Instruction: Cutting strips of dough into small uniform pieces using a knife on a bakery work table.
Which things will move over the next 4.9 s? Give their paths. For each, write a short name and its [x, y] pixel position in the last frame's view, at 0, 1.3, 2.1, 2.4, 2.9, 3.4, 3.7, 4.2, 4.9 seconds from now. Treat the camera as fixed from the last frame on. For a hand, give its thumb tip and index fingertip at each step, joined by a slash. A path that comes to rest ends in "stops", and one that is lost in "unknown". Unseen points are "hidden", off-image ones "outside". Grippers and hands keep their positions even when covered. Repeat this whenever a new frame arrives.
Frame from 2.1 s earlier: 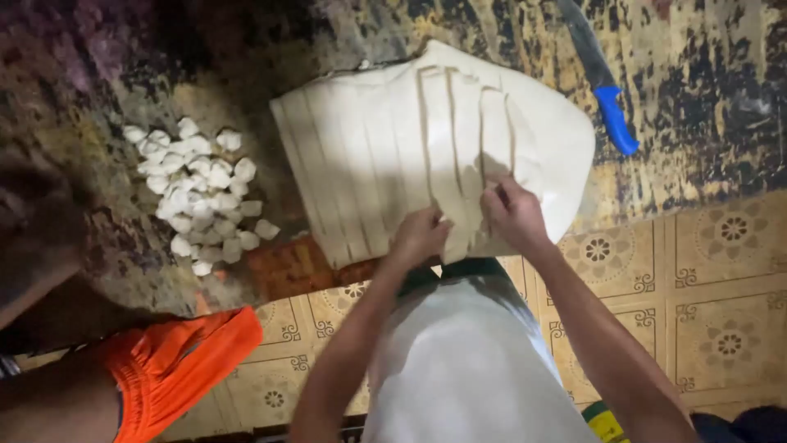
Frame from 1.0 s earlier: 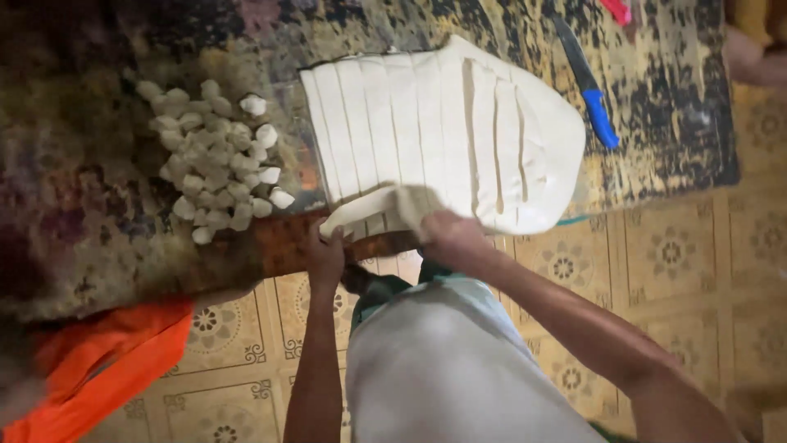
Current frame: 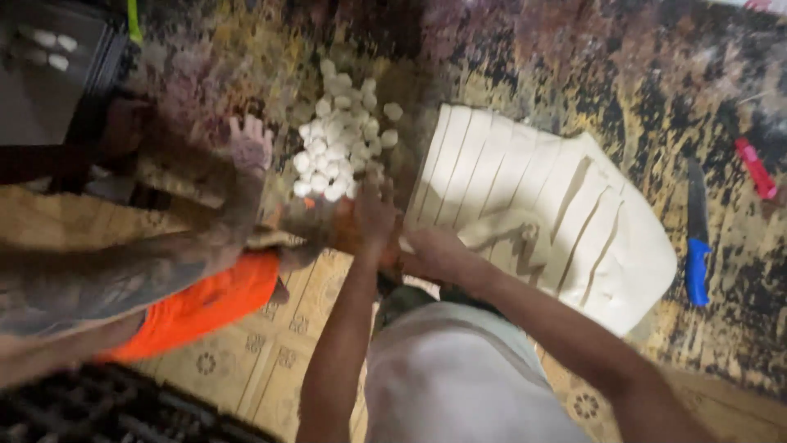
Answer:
long dough strip: [502, 223] [506, 230] [505, 231] [510, 229] [514, 231] [513, 234] [519, 235] [516, 231] [512, 251]
left hand: [387, 179]/[376, 174] [408, 223]/[402, 231] [398, 200]/[406, 223] [420, 243]/[419, 235] [404, 186]/[379, 169] [417, 223]/[417, 236] [430, 215]/[411, 202] [409, 202]/[399, 208] [400, 196]/[395, 212]
right hand: [401, 265]/[415, 250] [409, 261]/[419, 255] [415, 257]/[426, 253] [434, 247]/[425, 227] [419, 248]/[422, 242] [427, 257]/[431, 247] [428, 228]/[431, 193] [425, 261]/[417, 246] [415, 275]/[421, 262]

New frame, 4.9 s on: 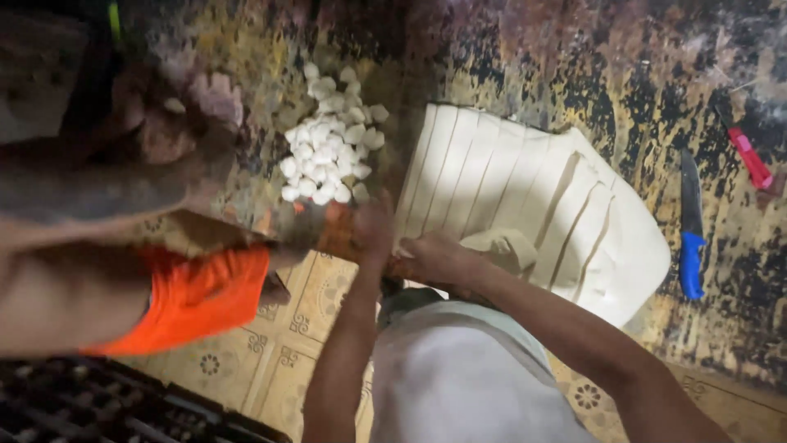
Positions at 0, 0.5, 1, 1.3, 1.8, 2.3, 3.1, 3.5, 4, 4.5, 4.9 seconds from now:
long dough strip: [498, 242] [498, 244] [471, 253] [477, 254] [408, 231] [417, 217] [413, 223] [409, 230] [408, 236] [400, 264] [417, 240]
left hand: [383, 189]/[380, 205] [420, 221]/[415, 240] [419, 235]/[414, 222] [409, 216]/[406, 232] [406, 224]/[407, 235] [392, 197]/[363, 172] [412, 211]/[408, 219] [406, 212]/[404, 226] [408, 233]/[409, 231] [381, 189]/[376, 200] [412, 228]/[410, 246]
right hand: [400, 269]/[407, 256] [418, 250]/[423, 235] [414, 244]/[409, 226] [417, 264]/[419, 245] [411, 243]/[415, 233] [412, 219]/[416, 195] [417, 227]/[417, 215] [414, 244]/[417, 235] [421, 247]/[409, 236] [394, 277]/[396, 261] [416, 262]/[414, 229]

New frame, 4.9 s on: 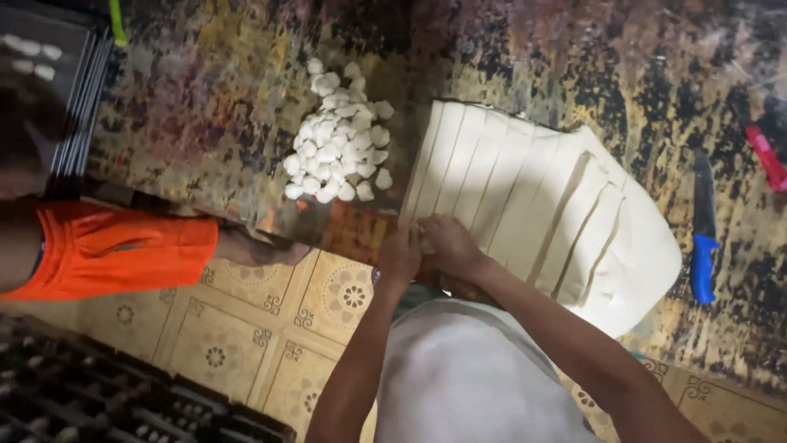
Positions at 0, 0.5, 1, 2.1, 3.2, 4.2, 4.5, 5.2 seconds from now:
long dough strip: [422, 237] [414, 223] [407, 255] [415, 236] hidden hidden hidden hidden
long dough strip: [574, 220] [574, 220] [574, 220] [574, 220] [663, 203] [569, 227] [555, 229] [547, 231]
left hand: [416, 226]/[414, 243] [401, 218]/[397, 214] [379, 219]/[385, 219] [407, 247]/[409, 233] [575, 207]/[572, 188] [436, 231]/[426, 235] [421, 227]/[415, 230] [416, 233]/[410, 223]
right hand: [420, 260]/[418, 226] [416, 236]/[415, 202] [404, 273]/[406, 256] [415, 249]/[414, 224] [590, 241]/[620, 218] [441, 264]/[444, 258] [430, 271]/[439, 270] [423, 261]/[428, 269]

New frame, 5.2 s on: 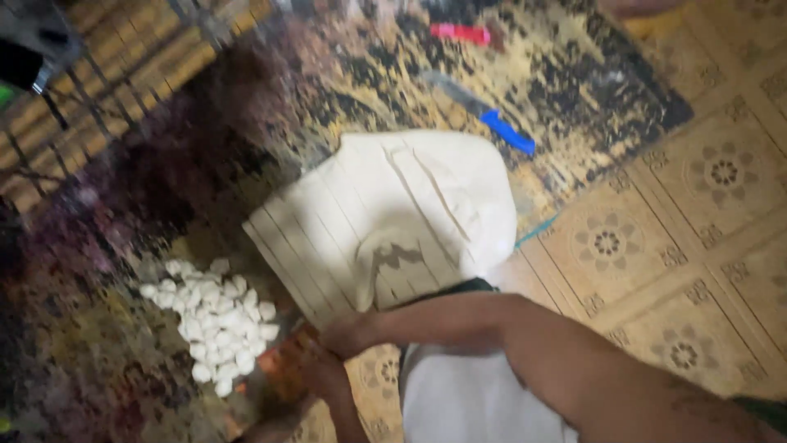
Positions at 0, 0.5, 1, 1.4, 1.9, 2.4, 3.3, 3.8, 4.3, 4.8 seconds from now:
long dough strip: [378, 240] [374, 236] [374, 245] [372, 242] [376, 246] [374, 254] [382, 262] [377, 274] [377, 269] [386, 283]
left hand: [305, 336]/[298, 330] [321, 335]/[303, 322] [290, 325]/[277, 323] [317, 334]/[306, 326] [317, 337]/[303, 322] [270, 328]/[260, 336] [322, 334]/[312, 319] [279, 320]/[275, 331] [337, 315]/[339, 310] [303, 316]/[304, 327]
right hand: [336, 344]/[346, 345] [309, 335]/[317, 337] [322, 359]/[328, 349] [329, 348]/[331, 334] [315, 337]/[306, 329] [323, 368]/[324, 358] [328, 332]/[298, 317] [328, 356]/[322, 356] [354, 320]/[349, 311] [338, 339]/[332, 338]

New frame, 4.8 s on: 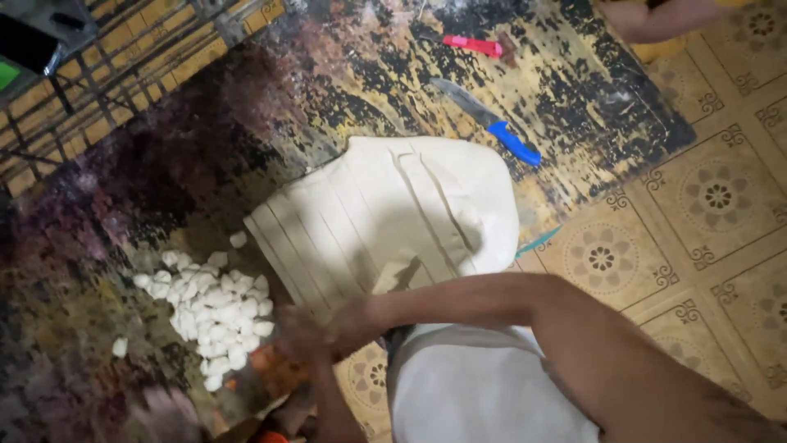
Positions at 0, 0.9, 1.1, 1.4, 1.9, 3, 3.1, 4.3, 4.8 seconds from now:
long dough strip: [387, 278] [324, 335] [305, 315] [315, 318] [304, 310] [318, 315] [316, 319] [307, 367] [327, 322]
left hand: [301, 306]/[300, 317] [276, 306]/[279, 313] [306, 316]/[301, 307] [312, 309]/[316, 319] [285, 341]/[318, 328] [316, 317]/[326, 323] [315, 317]/[324, 324] [289, 337]/[268, 326] [332, 321]/[333, 319]
right hand: [335, 331]/[329, 330] [330, 351]/[313, 340] [317, 318]/[309, 321] [331, 313]/[334, 314] [320, 316]/[324, 325] [332, 324]/[335, 320] [329, 325]/[333, 322] [313, 378]/[328, 363] [346, 332]/[348, 325]

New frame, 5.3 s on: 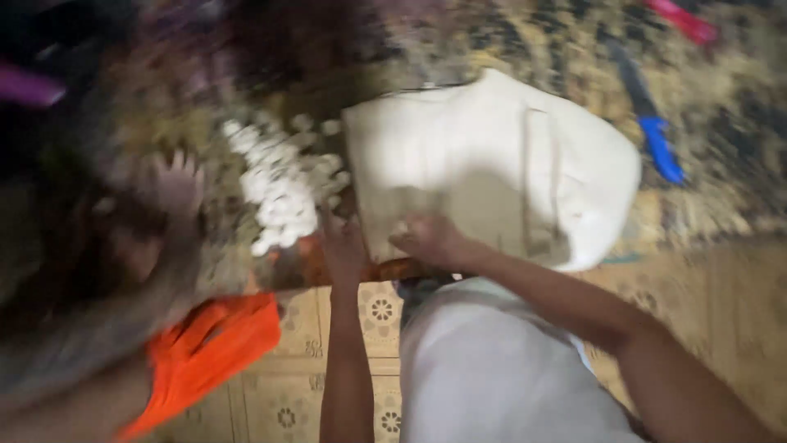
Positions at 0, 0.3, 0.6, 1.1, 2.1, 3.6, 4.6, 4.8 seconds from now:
long dough strip: [540, 175] [540, 175] [560, 167] [489, 236] [456, 205] [456, 210] [462, 214] [455, 218]
left hand: [357, 216]/[331, 205] [467, 217]/[466, 206] [567, 128]/[557, 110] [430, 241]/[423, 222] [362, 237]/[362, 250] [363, 234]/[358, 235] [353, 223]/[323, 207] [381, 238]/[378, 228]
right hand: [403, 249]/[401, 241] [512, 245]/[514, 233] [535, 232]/[545, 225] [539, 235]/[552, 211] [388, 280]/[399, 276] [387, 257]/[394, 261] [379, 227]/[378, 232] [390, 249]/[393, 244]

